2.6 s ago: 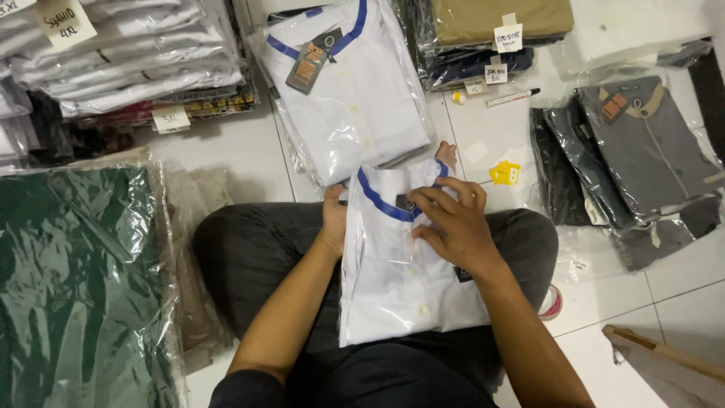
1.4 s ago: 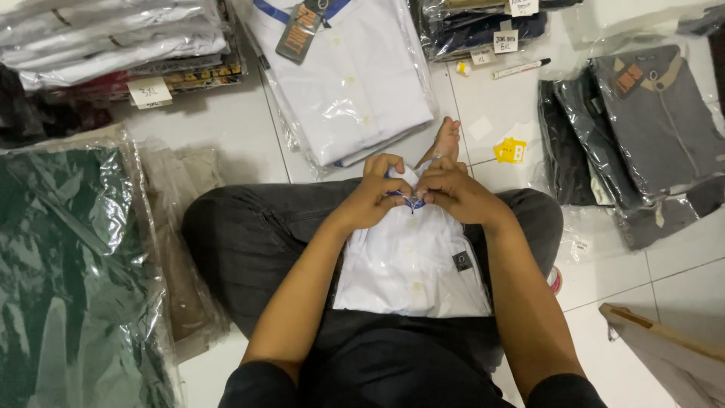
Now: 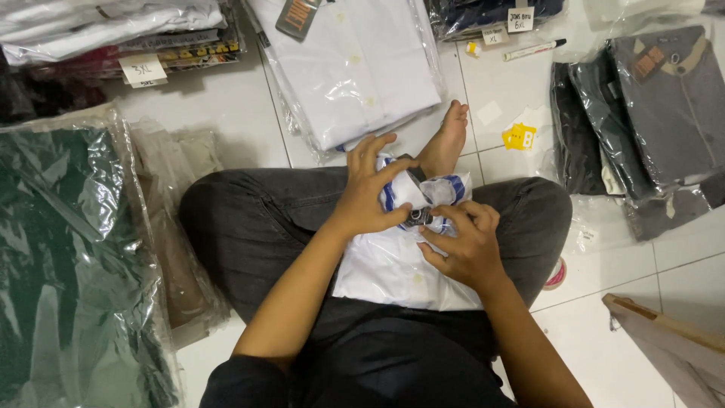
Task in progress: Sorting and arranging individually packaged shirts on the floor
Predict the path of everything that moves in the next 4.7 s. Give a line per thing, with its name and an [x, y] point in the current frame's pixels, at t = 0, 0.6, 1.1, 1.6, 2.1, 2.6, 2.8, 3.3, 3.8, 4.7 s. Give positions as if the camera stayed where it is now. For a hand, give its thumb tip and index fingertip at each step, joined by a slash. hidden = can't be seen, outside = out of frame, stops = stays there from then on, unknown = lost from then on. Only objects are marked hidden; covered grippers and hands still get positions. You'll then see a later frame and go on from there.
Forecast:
bagged white shirt with blue collar: [408, 247] [407, 245] [409, 243] [410, 242] [413, 243] [412, 228] [395, 213] [389, 176] [347, 31] [368, 46]
bagged white blue-collared shirt with hang tag: [349, 59] [349, 59] [349, 59] [349, 59] [349, 59] [349, 59] [349, 59] [349, 59] [337, 55] [317, 48]
left hand: [409, 208]/[416, 165] [411, 198]/[394, 181] [411, 194]/[392, 193] [410, 192]/[393, 198] [415, 197]/[402, 206] [400, 176]/[368, 150] [348, 157]/[298, 128] [305, 114]/[295, 98] [315, 92]/[300, 97] [312, 90]/[336, 89]
right hand: [420, 239]/[422, 233] [425, 237]/[422, 227] [431, 232]/[428, 221] [429, 234]/[424, 231] [429, 236]/[424, 234] [462, 214]/[491, 193] [453, 208]/[488, 179] [458, 186]/[463, 153] [414, 66]/[444, 43] [410, 116]/[426, 71]

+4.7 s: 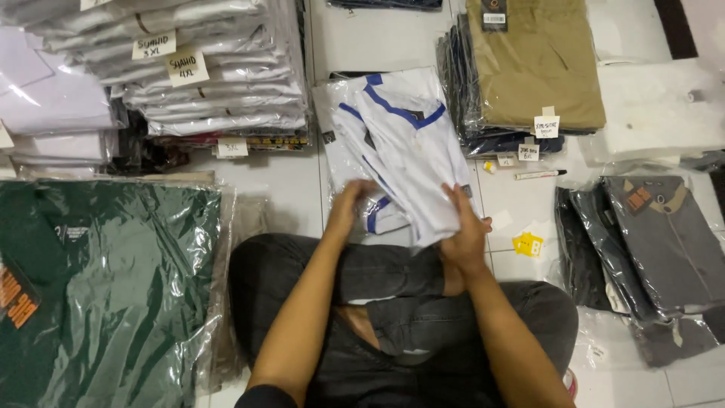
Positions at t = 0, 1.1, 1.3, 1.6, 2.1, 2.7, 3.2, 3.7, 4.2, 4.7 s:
bagged white shirt with blue collar: [410, 159] [636, 233] [476, 251] [431, 289] [434, 293] [438, 296] [425, 295] [412, 338] [388, 294] [382, 292]
bagged white blue-collared shirt with hang tag: [383, 164] [552, 224] [418, 245] hidden hidden hidden hidden hidden hidden hidden
bagged white shirt with blue collar: [357, 181] [402, 268] [398, 316] hidden hidden hidden hidden hidden hidden hidden
bagged white shirt with blue collar: hidden [384, 145] [384, 145] [384, 145] [384, 145] [384, 145] [387, 142] [433, 291] [435, 305] [431, 305]
left hand: [358, 184]/[376, 184] [356, 289]/[381, 248] [382, 302]/[394, 270] [352, 282]/[376, 279] [385, 305]/[382, 287] [381, 306]/[379, 298] [381, 305]/[376, 289] [336, 273]/[384, 286] [385, 290]/[378, 294] [384, 289]/[380, 292]
right hand: [440, 217]/[457, 185] [617, 351]/[636, 303] [461, 344]/[433, 300] [433, 365]/[401, 329] [472, 267]/[481, 249] [465, 249]/[497, 208] [388, 192]/[382, 170] [458, 333]/[436, 318] [409, 190]/[404, 153] [417, 169]/[399, 148]

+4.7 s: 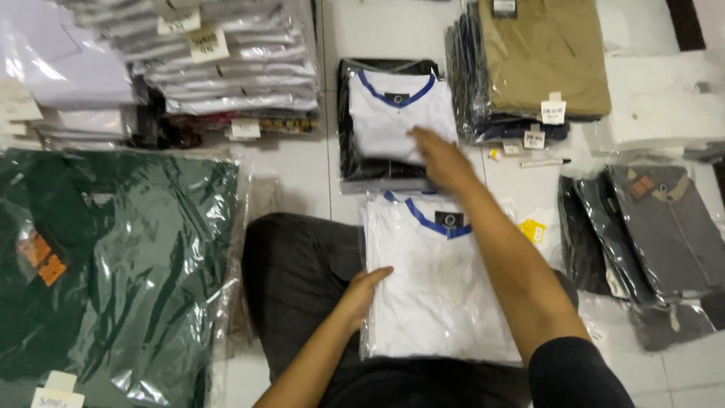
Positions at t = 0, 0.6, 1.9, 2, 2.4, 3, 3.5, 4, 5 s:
bagged white shirt with blue collar: [439, 281] [379, 265] [394, 272] [380, 272] [351, 245] [350, 213] [346, 256] [382, 317] [382, 317]
bagged white shirt with blue collar: [401, 119] [451, 271] [458, 299] [451, 294] [429, 263] [429, 226] [428, 268] [435, 252] [457, 249]
left hand: [394, 268]/[389, 273] [389, 272]/[394, 272] [389, 295]/[392, 259] [377, 300]/[380, 258] [366, 271]/[352, 234] [380, 238]/[357, 216] [367, 279]/[342, 245] [404, 284]/[398, 241] [463, 351]/[477, 283]
right hand: [427, 152]/[409, 131] [464, 373]/[445, 320] [528, 304]/[533, 278] [517, 298]/[527, 270] [490, 257]/[496, 235] [475, 205]/[481, 185] [477, 254]/[485, 229] [450, 343]/[442, 312] [497, 282]/[485, 263]

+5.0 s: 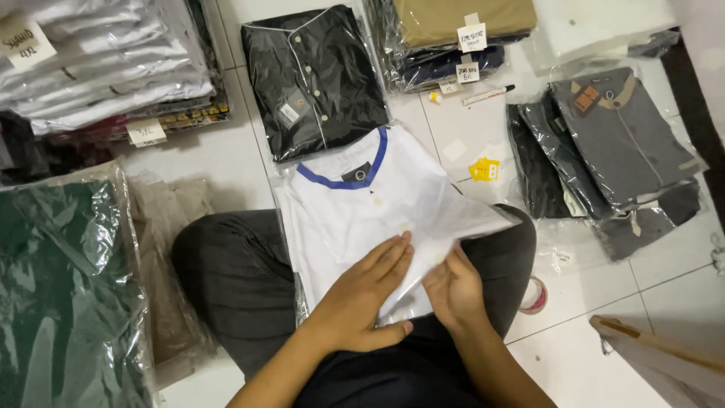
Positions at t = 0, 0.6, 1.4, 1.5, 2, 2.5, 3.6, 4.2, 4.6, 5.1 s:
bagged white shirt with blue collar: [391, 221] [410, 230] [406, 235] [406, 234] [403, 236] [395, 228] [385, 238] [390, 240] [391, 236] [385, 233]
left hand: [410, 325]/[415, 253] [394, 182]/[396, 156] [389, 184]/[389, 160] [389, 185]/[389, 161] [375, 175]/[374, 143] [328, 181]/[324, 168] [322, 212]/[315, 196] [325, 212]/[319, 197] [324, 209]/[319, 195] [317, 208]/[303, 177]
right hand: [447, 242]/[435, 224] [451, 273]/[448, 263] [466, 308]/[448, 298] [459, 317]/[452, 309] [457, 321]/[444, 302] [410, 291]/[398, 239] [358, 254]/[357, 220] [381, 259]/[387, 249] [369, 258]/[362, 215] [362, 278]/[350, 239]

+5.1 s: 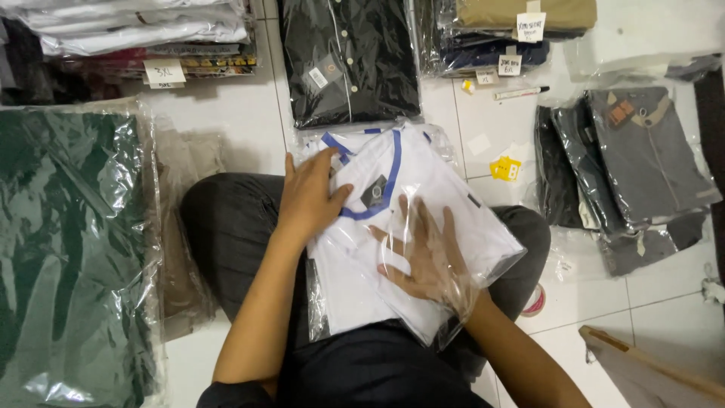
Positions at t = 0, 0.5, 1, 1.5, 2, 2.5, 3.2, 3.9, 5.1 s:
bagged white shirt with blue collar: [413, 227] [420, 233] [423, 239] [427, 240] [420, 239] [414, 233] [425, 241] [420, 242] [408, 219]
left hand: [347, 189]/[337, 153] [364, 196]/[361, 168] [485, 291]/[494, 240] [464, 378]/[496, 340] [458, 372]/[452, 368] [441, 335]/[450, 330] [453, 340]/[446, 347] [456, 384]/[465, 380] [374, 296]/[382, 272]
right hand: [381, 270]/[374, 227] [439, 294]/[438, 252] [541, 299]/[534, 292] [572, 294]/[573, 279] [563, 268]/[572, 254] [538, 233]/[539, 229] [555, 230]/[557, 212] [481, 230]/[503, 211] [385, 377]/[375, 358]

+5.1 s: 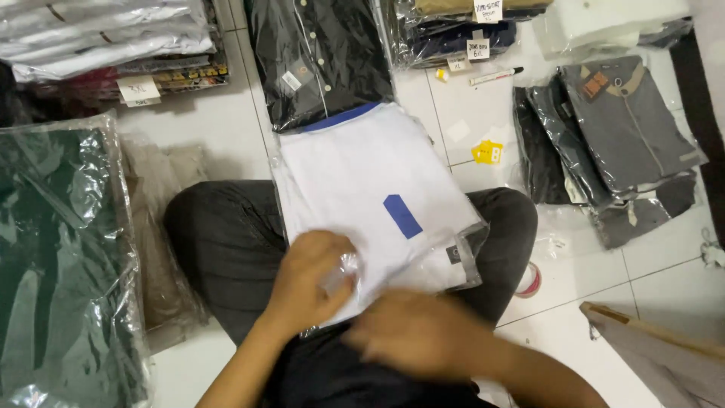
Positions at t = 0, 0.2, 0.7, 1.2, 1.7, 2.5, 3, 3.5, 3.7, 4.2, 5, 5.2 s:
bagged white shirt with blue collar: [374, 198] [372, 194] [378, 195] [382, 196] [378, 198] [383, 195] [382, 198] [368, 127] [384, 86] [356, 180] [295, 43] [295, 43]
left hand: [350, 278]/[354, 253] [340, 317]/[381, 282] [377, 303]/[383, 282] [371, 301]/[375, 293] [351, 280]/[359, 277] [393, 294]/[378, 241] [380, 278]/[386, 263] [304, 186]/[241, 133] [287, 158]/[261, 112] [277, 187]/[281, 162] [241, 110]/[231, 98] [266, 134]/[254, 121]
right hand: [365, 353]/[353, 335] [512, 222]/[482, 202] [490, 227]/[496, 222] [490, 220]/[489, 221] [472, 204]/[473, 206] [420, 261]/[408, 217] [415, 247]/[406, 226] [451, 157]/[454, 125] [499, 115]/[501, 94] [429, 175]/[434, 172] [360, 182]/[382, 153] [410, 186]/[446, 149]

